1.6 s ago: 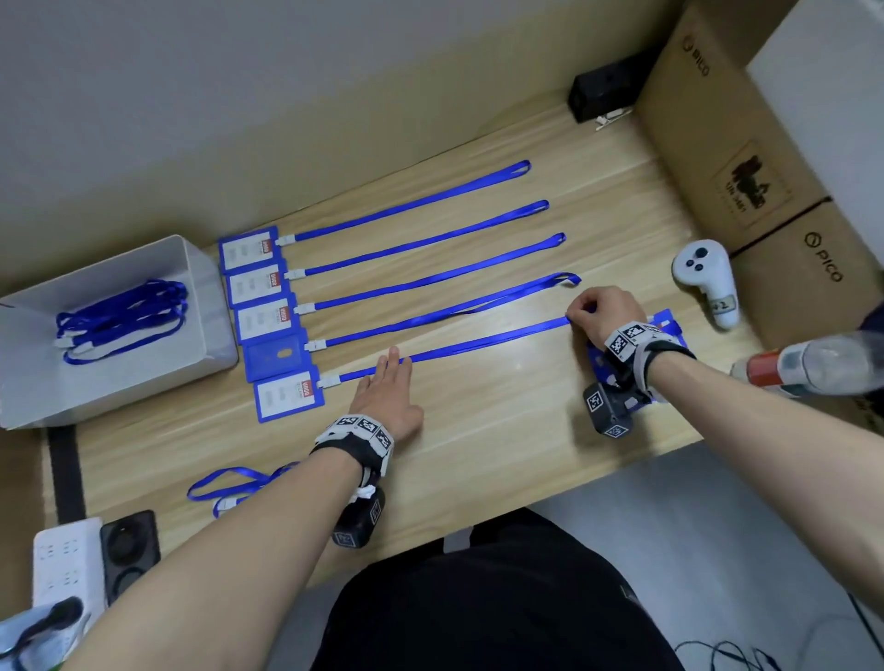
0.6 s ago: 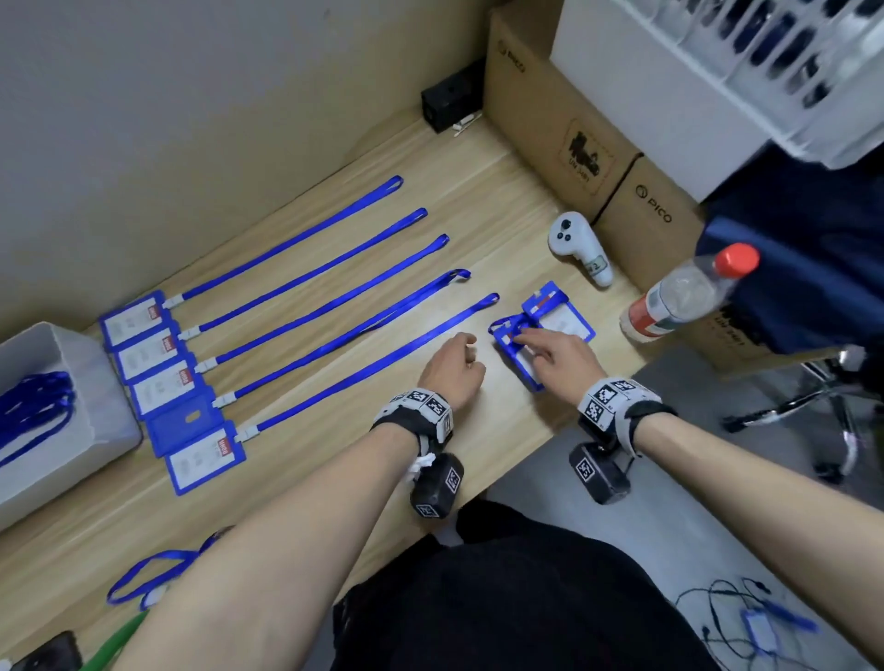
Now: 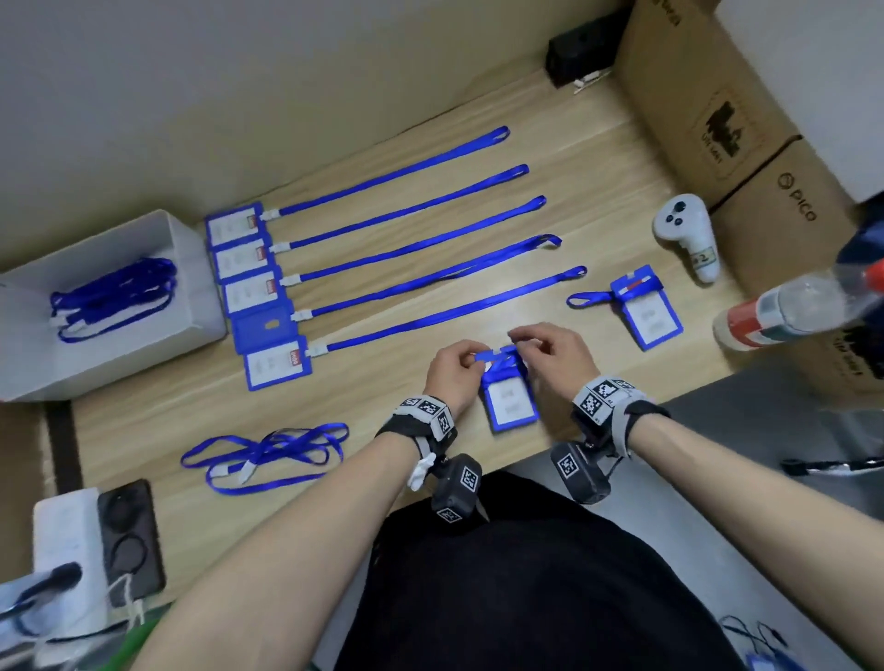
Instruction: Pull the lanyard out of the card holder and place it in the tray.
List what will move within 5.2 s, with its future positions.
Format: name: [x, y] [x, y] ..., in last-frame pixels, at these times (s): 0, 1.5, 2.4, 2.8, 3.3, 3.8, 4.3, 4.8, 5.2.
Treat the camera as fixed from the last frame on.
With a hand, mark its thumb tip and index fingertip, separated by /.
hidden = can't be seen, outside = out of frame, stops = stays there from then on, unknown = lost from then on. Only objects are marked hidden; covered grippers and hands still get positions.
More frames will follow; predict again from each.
blue card holder: [508, 394] [290, 355] [288, 329] [285, 316] [293, 312] [314, 320] [309, 305] [354, 430] [365, 432]
blue lanyard: [503, 365] [311, 323] [312, 296] [312, 284] [322, 294] [329, 305] [371, 326] [420, 385] [421, 423]
left hand: [477, 365]/[491, 355] [289, 311]/[280, 322] [261, 290]/[263, 306] [272, 299]/[260, 285] [278, 293]/[273, 278] [236, 272]/[262, 285] [309, 295]/[315, 299] [353, 416]/[351, 421] [364, 416]/[366, 417]
right hand: [521, 344]/[509, 339] [294, 305]/[315, 309] [302, 260]/[299, 271] [311, 244]/[312, 259] [334, 255]/[331, 272] [348, 268]/[353, 285] [333, 255]/[332, 294] [433, 356]/[440, 377] [452, 403]/[447, 383]

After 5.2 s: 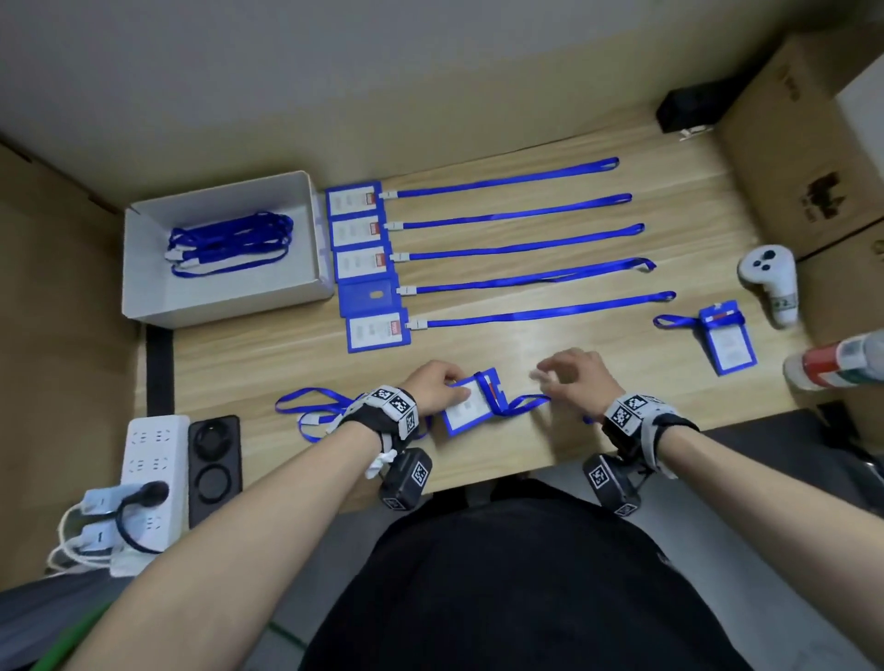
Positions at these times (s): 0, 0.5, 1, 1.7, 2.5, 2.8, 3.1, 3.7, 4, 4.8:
blue card holder: [471, 403] [443, 375] [452, 381] [436, 364] [455, 367] [457, 381] [459, 377] [453, 372] stops
blue lanyard: [518, 404] [516, 346] [498, 369] [537, 373] [517, 366] [523, 373] [530, 368] [530, 357] [494, 287] [579, 406]
left hand: [466, 390]/[465, 392] [435, 362]/[434, 362] [444, 365]/[452, 365] [457, 337]/[449, 340] [451, 346]/[452, 343] [456, 361]/[456, 357] [462, 358]/[466, 350] [462, 308]/[465, 326] [388, 285]/[400, 296] [542, 412]/[540, 401]
right hand: [544, 392]/[539, 374] [512, 349]/[515, 371] [501, 373]/[490, 346] [468, 331]/[478, 355] [495, 337]/[505, 356] [493, 354]/[515, 370] [524, 339]/[529, 363] [523, 316]/[533, 334] [483, 285]/[490, 299] [607, 368]/[627, 391]

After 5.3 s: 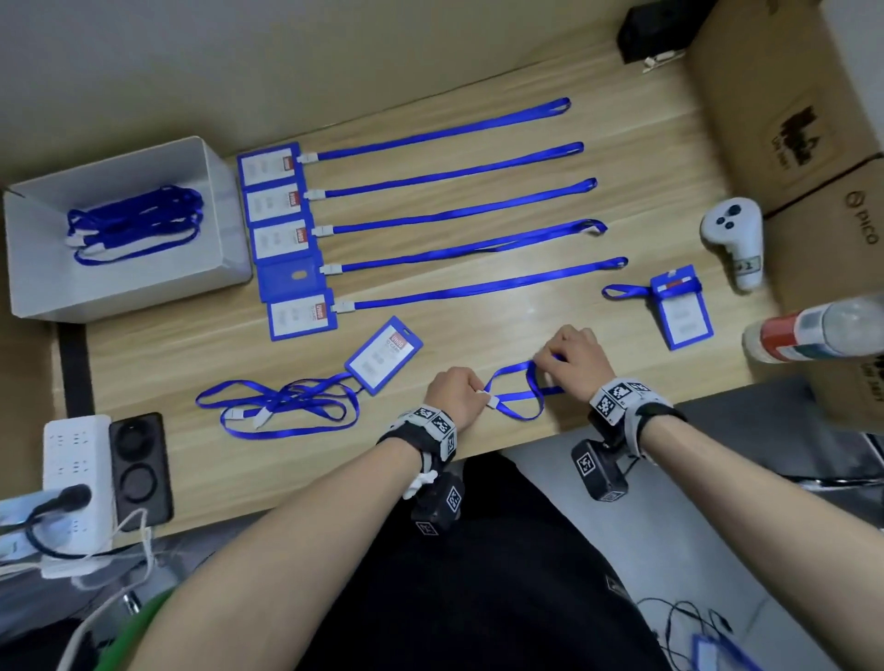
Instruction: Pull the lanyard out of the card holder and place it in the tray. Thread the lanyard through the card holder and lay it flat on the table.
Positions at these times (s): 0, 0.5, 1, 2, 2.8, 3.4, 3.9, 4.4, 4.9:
blue lanyard: [522, 389] [414, 323] [254, 267] [147, 218] [135, 219] stops
blue lanyard: [293, 410] [293, 410] [293, 410] [293, 410] [271, 412] [280, 354] [389, 316] [485, 343] [443, 329]
left hand: [487, 395]/[485, 393] [329, 334]/[319, 346] [126, 283]/[119, 286] [43, 225]/[33, 201] [218, 398]/[231, 403] [235, 375]/[213, 379] [281, 359]/[269, 355] [368, 341]/[370, 357] [418, 330]/[415, 336]
right hand: [538, 359]/[546, 376] [447, 320]/[469, 342] [250, 248]/[262, 269] [181, 213]/[169, 211] [269, 415]/[268, 410] [261, 349]/[280, 364] [376, 307]/[385, 326] [526, 339]/[527, 346] [437, 338]/[429, 327]

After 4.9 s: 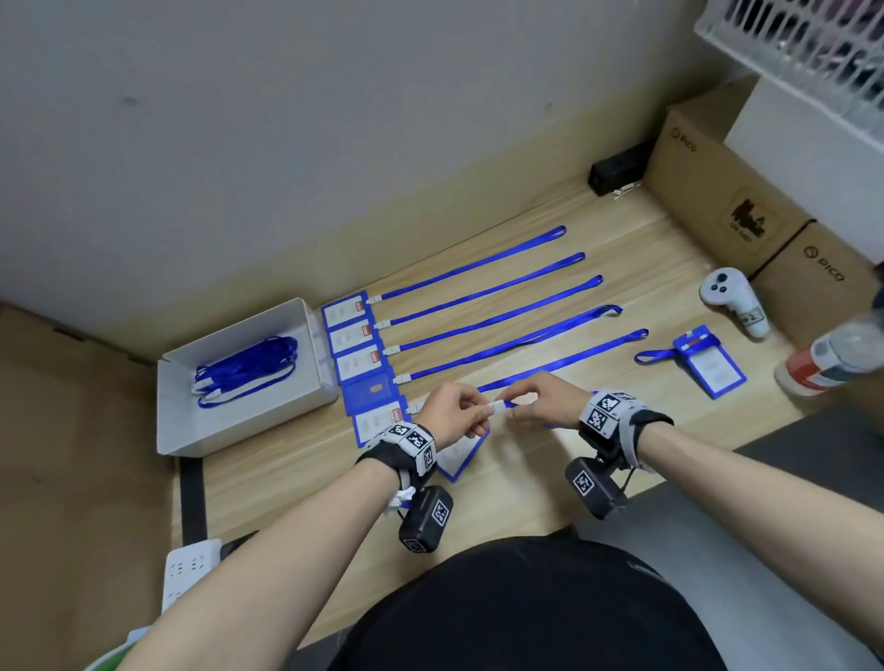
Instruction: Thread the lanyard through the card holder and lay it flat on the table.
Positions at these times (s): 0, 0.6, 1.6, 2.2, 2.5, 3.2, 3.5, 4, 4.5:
blue card holder: [460, 452] [460, 452] [474, 461] [455, 434] [450, 433] [433, 430] [419, 446] [392, 458] [388, 454]
blue lanyard: [508, 405] [554, 425] [585, 416] [549, 430] [540, 435] [569, 406] [561, 413] [551, 421] [550, 413]
left hand: [490, 407]/[488, 414] [477, 405]/[487, 397] [459, 456]/[458, 444] [447, 424]/[451, 420] [446, 423]/[450, 418] [425, 421]/[426, 413] [396, 443]/[398, 430] [369, 501]/[375, 489] [394, 497]/[397, 461]
right hand: [506, 412]/[497, 405] [499, 408]/[505, 423] [516, 427]/[515, 435] [479, 421]/[477, 426] [480, 418]/[476, 420] [462, 416]/[461, 425] [450, 428]/[447, 434] [417, 446]/[417, 452] [437, 434]/[440, 442]

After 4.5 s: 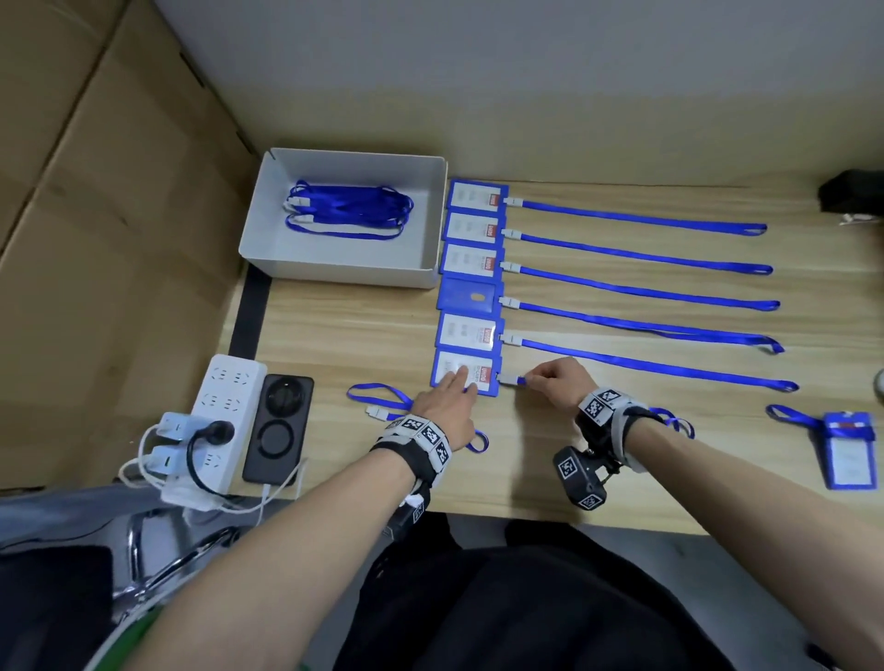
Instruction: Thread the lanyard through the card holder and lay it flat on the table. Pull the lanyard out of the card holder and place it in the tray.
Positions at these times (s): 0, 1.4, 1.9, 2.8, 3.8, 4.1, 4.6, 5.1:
blue lanyard: [660, 419] [586, 399] [610, 406] [623, 403] [631, 403] [632, 401] [618, 400] [618, 400]
blue card holder: [849, 452] [849, 452] [849, 452] [849, 452] [849, 452] [849, 452] [840, 434] [757, 341]
blue lanyard: [820, 423] [820, 423] [820, 423] [820, 423] [820, 423] [820, 423] [801, 414] [741, 332]
left hand: [459, 417]/[472, 382] [569, 432]/[579, 384] [602, 441]/[583, 383] [634, 437]/[607, 386] [703, 471]/[674, 412] [708, 467]/[679, 412] [721, 449]/[721, 412] [747, 365]/[743, 365]
right hand: [526, 378]/[525, 387] [626, 406]/[625, 410] [655, 415]/[653, 427] [718, 414]/[730, 423] [801, 426]/[801, 429] [819, 441]/[817, 426] [844, 455]/[879, 446] [797, 360]/[795, 361]

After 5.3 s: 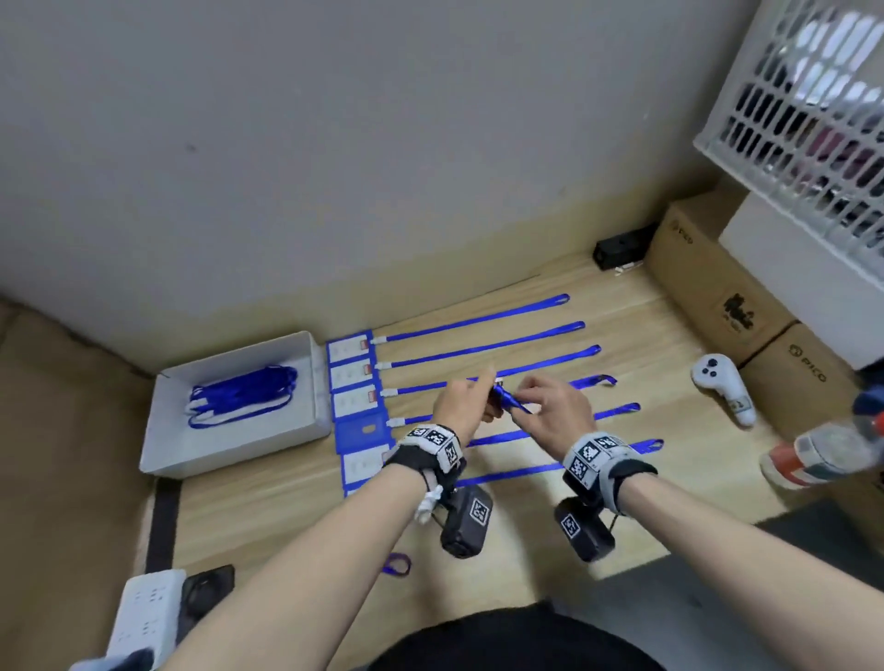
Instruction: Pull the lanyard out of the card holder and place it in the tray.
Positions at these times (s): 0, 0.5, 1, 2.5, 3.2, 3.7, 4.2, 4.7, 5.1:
blue card holder: [508, 398] [462, 414] [466, 413] [468, 400] [464, 416] [452, 502] [444, 537] [451, 556] [439, 527]
blue lanyard: [503, 396] [456, 385] [464, 379] [461, 383] [458, 391] [492, 448] [542, 539] [556, 566] [557, 516]
left hand: [497, 368]/[504, 407] [433, 407]/[441, 412] [444, 400]/[441, 401] [441, 429]/[429, 440] [443, 407]/[441, 414] [444, 490]/[441, 490] [444, 519]/[440, 519] [456, 535]/[453, 533] [443, 507]/[441, 510]
right hand: [511, 410]/[511, 412] [471, 402]/[468, 388] [463, 388]/[463, 396] [475, 381]/[467, 392] [467, 403]/[479, 418] [482, 420]/[493, 444] [535, 489]/[556, 504] [555, 503]/[558, 492] [474, 533]/[465, 519]

